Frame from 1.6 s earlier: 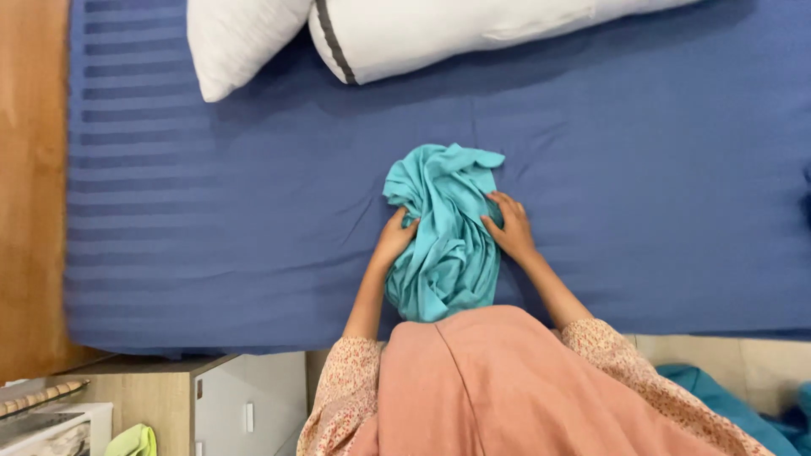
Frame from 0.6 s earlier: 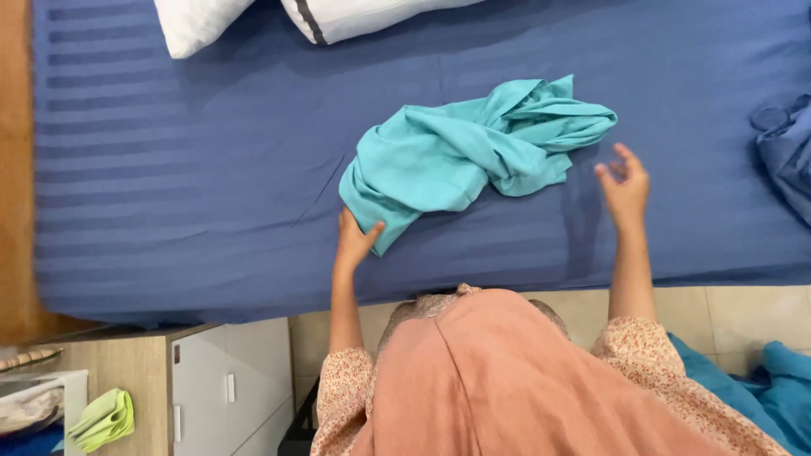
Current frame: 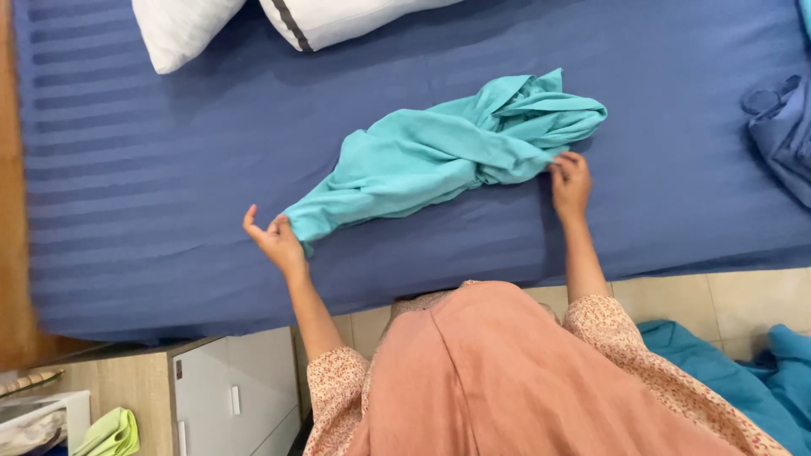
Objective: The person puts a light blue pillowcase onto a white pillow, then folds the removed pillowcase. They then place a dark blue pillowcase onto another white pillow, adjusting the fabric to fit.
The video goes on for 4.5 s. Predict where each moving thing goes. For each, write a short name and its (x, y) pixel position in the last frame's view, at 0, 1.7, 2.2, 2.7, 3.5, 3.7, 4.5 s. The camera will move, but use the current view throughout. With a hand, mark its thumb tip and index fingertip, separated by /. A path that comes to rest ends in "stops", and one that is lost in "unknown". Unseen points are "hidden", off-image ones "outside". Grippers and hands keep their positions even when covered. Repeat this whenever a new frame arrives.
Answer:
turquoise pillowcase: (444, 152) (460, 143) (488, 178) (470, 202) (453, 178) (452, 168) (444, 155)
left hand: (289, 214)/(259, 203) (305, 126)/(315, 121) (270, 255)/(274, 243) (328, 284)/(327, 278) (312, 110)/(311, 119) (289, 99)/(287, 73) (284, 88)/(286, 62)
right hand: (554, 164)/(556, 158) (618, 96)/(610, 92) (690, 218)/(699, 205) (615, 268)/(609, 251) (551, 66)/(581, 59) (574, 33)/(574, 40) (567, 11)/(580, 15)

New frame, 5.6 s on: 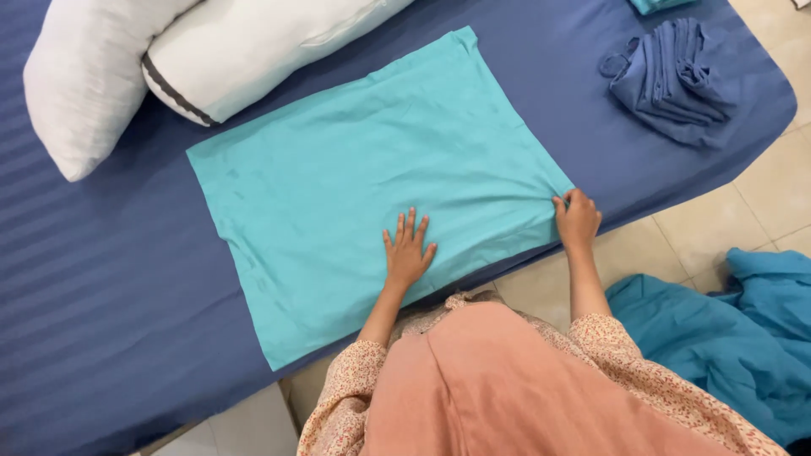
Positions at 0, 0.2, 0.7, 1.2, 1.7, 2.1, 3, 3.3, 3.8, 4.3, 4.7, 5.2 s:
turquoise pillowcase: (380, 184) (390, 186) (402, 167) (362, 199) (322, 232) (336, 228) (319, 218) (313, 224) (337, 249) (270, 174) (301, 212) (329, 240)
left hand: (434, 246)/(424, 216) (432, 256)/(416, 231) (308, 309)/(282, 323) (305, 338)/(294, 343) (300, 336)/(309, 340) (312, 336)/(308, 336) (285, 348)/(283, 332) (275, 352)/(274, 336) (204, 273)/(212, 270) (54, 196)/(42, 179) (235, 346)/(243, 342) (295, 362)/(294, 357)
right hand: (551, 198)/(565, 197) (568, 205)/(597, 203) (578, 177)/(584, 177) (376, 233)/(380, 222) (315, 347)/(301, 351) (332, 347)/(319, 337) (440, 269)/(434, 257) (448, 237)/(446, 235) (432, 160)/(440, 156) unknown

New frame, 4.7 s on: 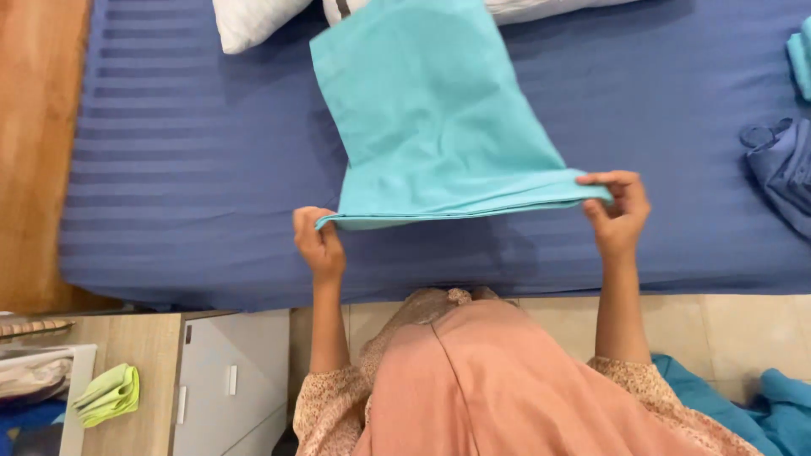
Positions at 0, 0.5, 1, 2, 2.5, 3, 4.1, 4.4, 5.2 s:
turquoise pillowcase: (437, 120) (430, 166) (432, 195) (433, 188) (435, 189) (436, 180) (446, 197) (448, 201) (431, 179)
left hand: (329, 215)/(333, 216) (360, 258)/(359, 254) (375, 285)/(375, 284) (356, 190)/(346, 164) (408, 215)/(390, 182) (410, 252)/(433, 228) (439, 193)/(423, 166) (407, 191)/(385, 167) (410, 245)/(392, 208)
right hand: (587, 200)/(602, 182) (560, 220)/(551, 209) (554, 239)/(544, 238) (493, 147)/(489, 132) (506, 161)/(517, 152) (536, 177)/(544, 179) (449, 172)/(456, 143) (478, 150)/(494, 125) (503, 195)/(532, 172)

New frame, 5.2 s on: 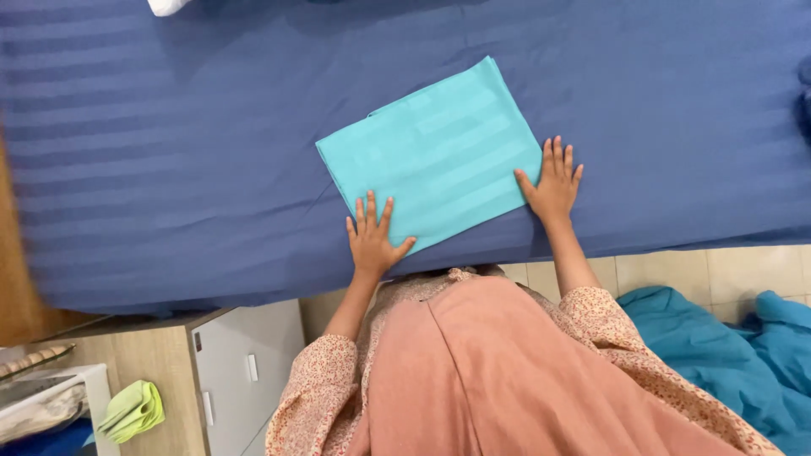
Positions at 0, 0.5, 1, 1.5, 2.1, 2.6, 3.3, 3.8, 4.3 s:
turquoise pillowcase: (433, 157) (420, 170) (397, 183) (388, 196) (391, 195) (395, 194) (400, 195) (384, 197) (385, 193)
left hand: (416, 237)/(391, 197) (357, 186)/(349, 176) (351, 161)/(333, 142) (426, 203)/(411, 172) (434, 226)/(423, 190) (412, 191)/(403, 162) (392, 214)/(387, 188) (362, 259)/(378, 229) (347, 226)/(348, 221)
right hand: (516, 170)/(550, 140) (478, 182)/(486, 179) (400, 263)/(394, 256) (449, 252)/(450, 220) (463, 245)/(456, 236) (431, 223)/(434, 186) (433, 195)/(420, 173) (454, 226)/(431, 217) (434, 183)/(440, 185)

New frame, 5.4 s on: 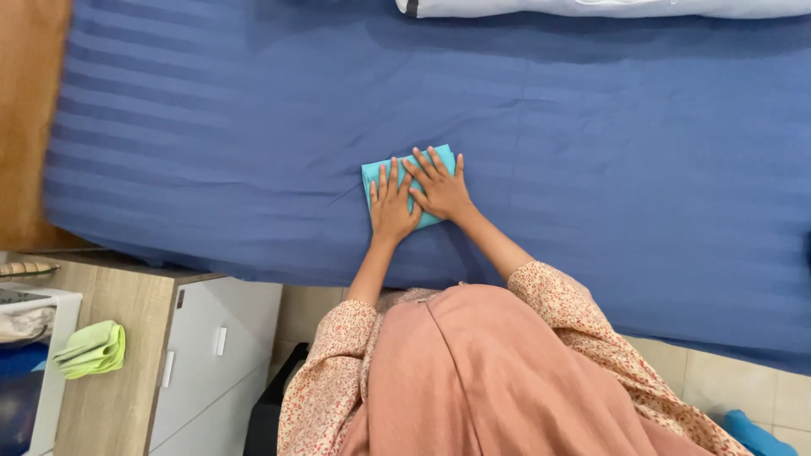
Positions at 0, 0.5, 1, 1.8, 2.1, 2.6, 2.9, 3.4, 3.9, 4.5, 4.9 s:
turquoise pillowcase: (411, 187) (412, 195) (495, 253) outside outside outside stops
left hand: (419, 199)/(409, 166) (399, 203)/(377, 176) (461, 237)/(454, 226) (720, 242)/(725, 216) (721, 262)/(729, 243) (727, 252)/(735, 231) (701, 262)/(716, 233) (676, 270)/(692, 243) (630, 241)/(643, 222) outside outside
right hand: (409, 190)/(406, 158) (409, 185)/(429, 162) (540, 259)/(560, 238) outside outside (747, 225)/(773, 199) (736, 232)/(747, 211) outside outside (627, 148)/(649, 123) (630, 136)/(644, 115)

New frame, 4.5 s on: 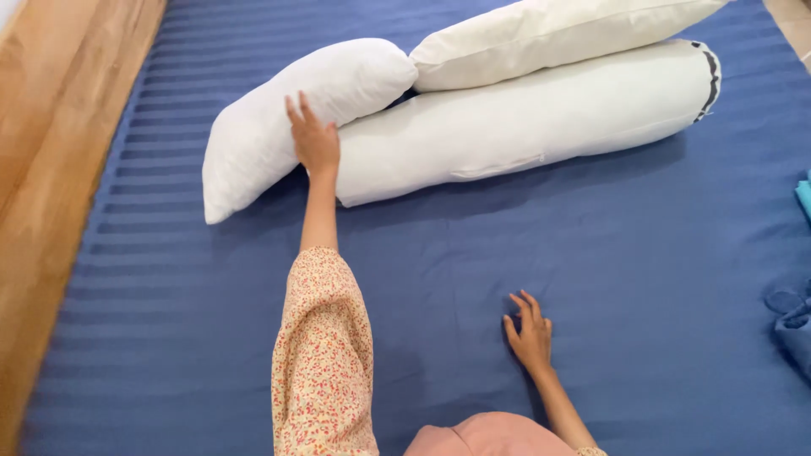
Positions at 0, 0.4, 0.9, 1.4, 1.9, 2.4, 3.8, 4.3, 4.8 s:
white rectangular pillow: (291, 114) (284, 100) (335, 289) (361, 321) (478, 355) (576, 352) (627, 345) (624, 366) (624, 366)
dark blue pillowcase: (793, 323) (793, 323) (793, 323) (793, 323) (793, 323) (793, 323) outside (730, 364) (703, 383)
left hand: (333, 128)/(301, 97) (268, 119)/(259, 112) (347, 363)/(337, 355) (322, 395)/(317, 386) (407, 383)/(415, 371) (466, 365)/(471, 368) (535, 398)/(534, 395) (523, 387)/(526, 370) (656, 403)/(647, 374)
right hand: (505, 317)/(514, 295) (505, 306)/(510, 287) (515, 295)/(512, 278) (495, 313)/(508, 306) (625, 391)/(642, 390) (706, 382)/(723, 383) outside outside/(720, 427) (724, 397)/(724, 354)

